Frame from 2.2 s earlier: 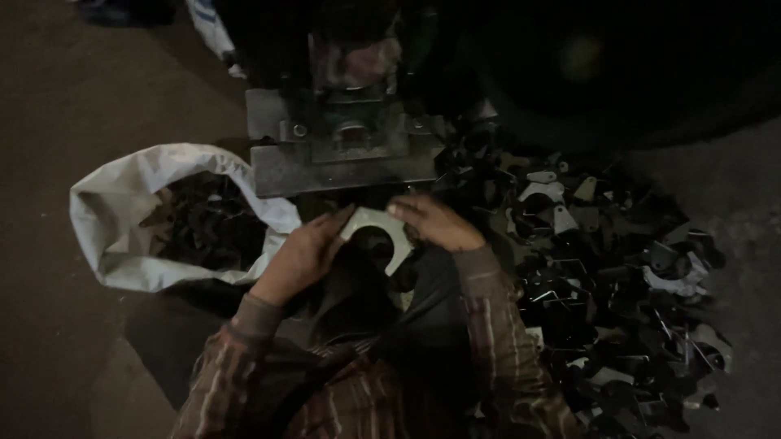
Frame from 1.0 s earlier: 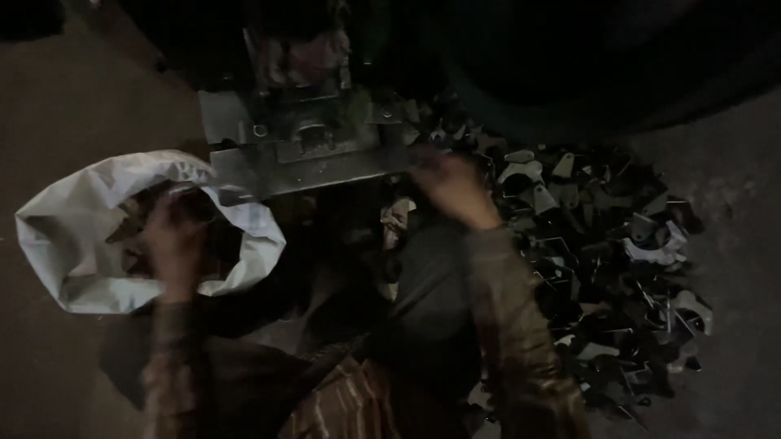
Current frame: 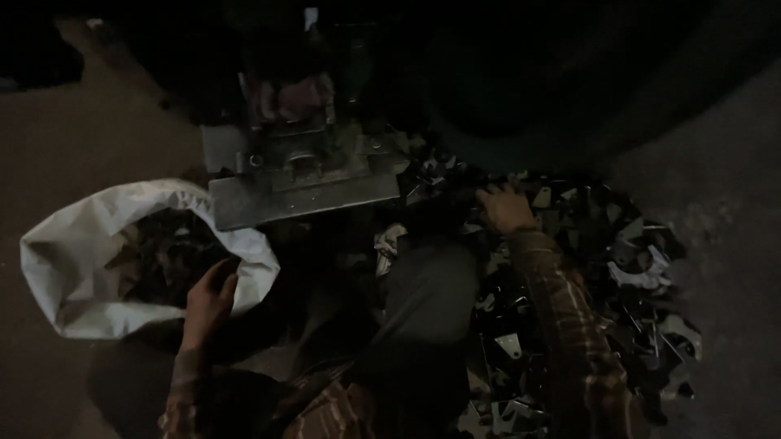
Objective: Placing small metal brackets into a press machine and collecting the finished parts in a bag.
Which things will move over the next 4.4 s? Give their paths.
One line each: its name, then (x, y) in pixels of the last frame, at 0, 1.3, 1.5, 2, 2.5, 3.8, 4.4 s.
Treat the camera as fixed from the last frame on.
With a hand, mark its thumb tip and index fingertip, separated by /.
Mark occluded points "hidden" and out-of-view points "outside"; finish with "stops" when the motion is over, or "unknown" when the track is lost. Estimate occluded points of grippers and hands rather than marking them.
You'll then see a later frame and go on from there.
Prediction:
arched metal bracket: hidden (419, 264) (368, 265) (314, 178) (315, 175) hidden hidden
arched metal bracket: hidden hidden hidden hidden hidden (349, 183) (324, 173)
left hand: (235, 275)/(228, 259) (319, 279)/(311, 234) (330, 272)/(334, 235) (285, 195)/(271, 173) (295, 190)/(282, 170) (330, 218)/(316, 189) (302, 196)/(288, 174)
right hand: (483, 209)/(480, 192) (441, 263)/(423, 260) (399, 275)/(376, 274) (339, 211)/(352, 187) (331, 202)/(341, 179) (368, 201)/(383, 192) (341, 194)/(351, 172)

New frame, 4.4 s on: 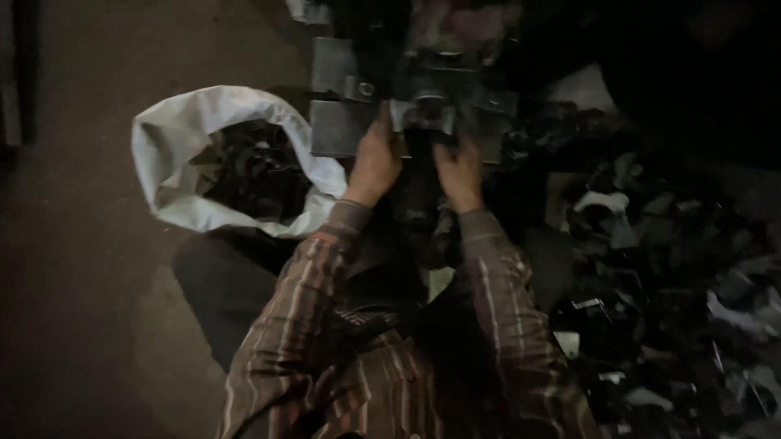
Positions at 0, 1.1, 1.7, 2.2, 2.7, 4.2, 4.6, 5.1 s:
arched metal bracket: hidden hidden (405, 117) (420, 104) (265, 131) hidden hidden hidden
left hand: (395, 133)/(385, 105) (384, 202)/(385, 177) (392, 158)/(382, 124) (394, 126)/(380, 86) (270, 147)/(260, 115) (385, 136)/(377, 105) (382, 133)/(374, 99) (241, 146)/(221, 120)
right hand: (435, 141)/(450, 118) (645, 187)/(639, 189) (452, 127)/(463, 118) (436, 143)/(451, 119) (536, 189)/(545, 167) (437, 132)/(451, 119) (421, 138)/(438, 115) (595, 206)/(601, 192)

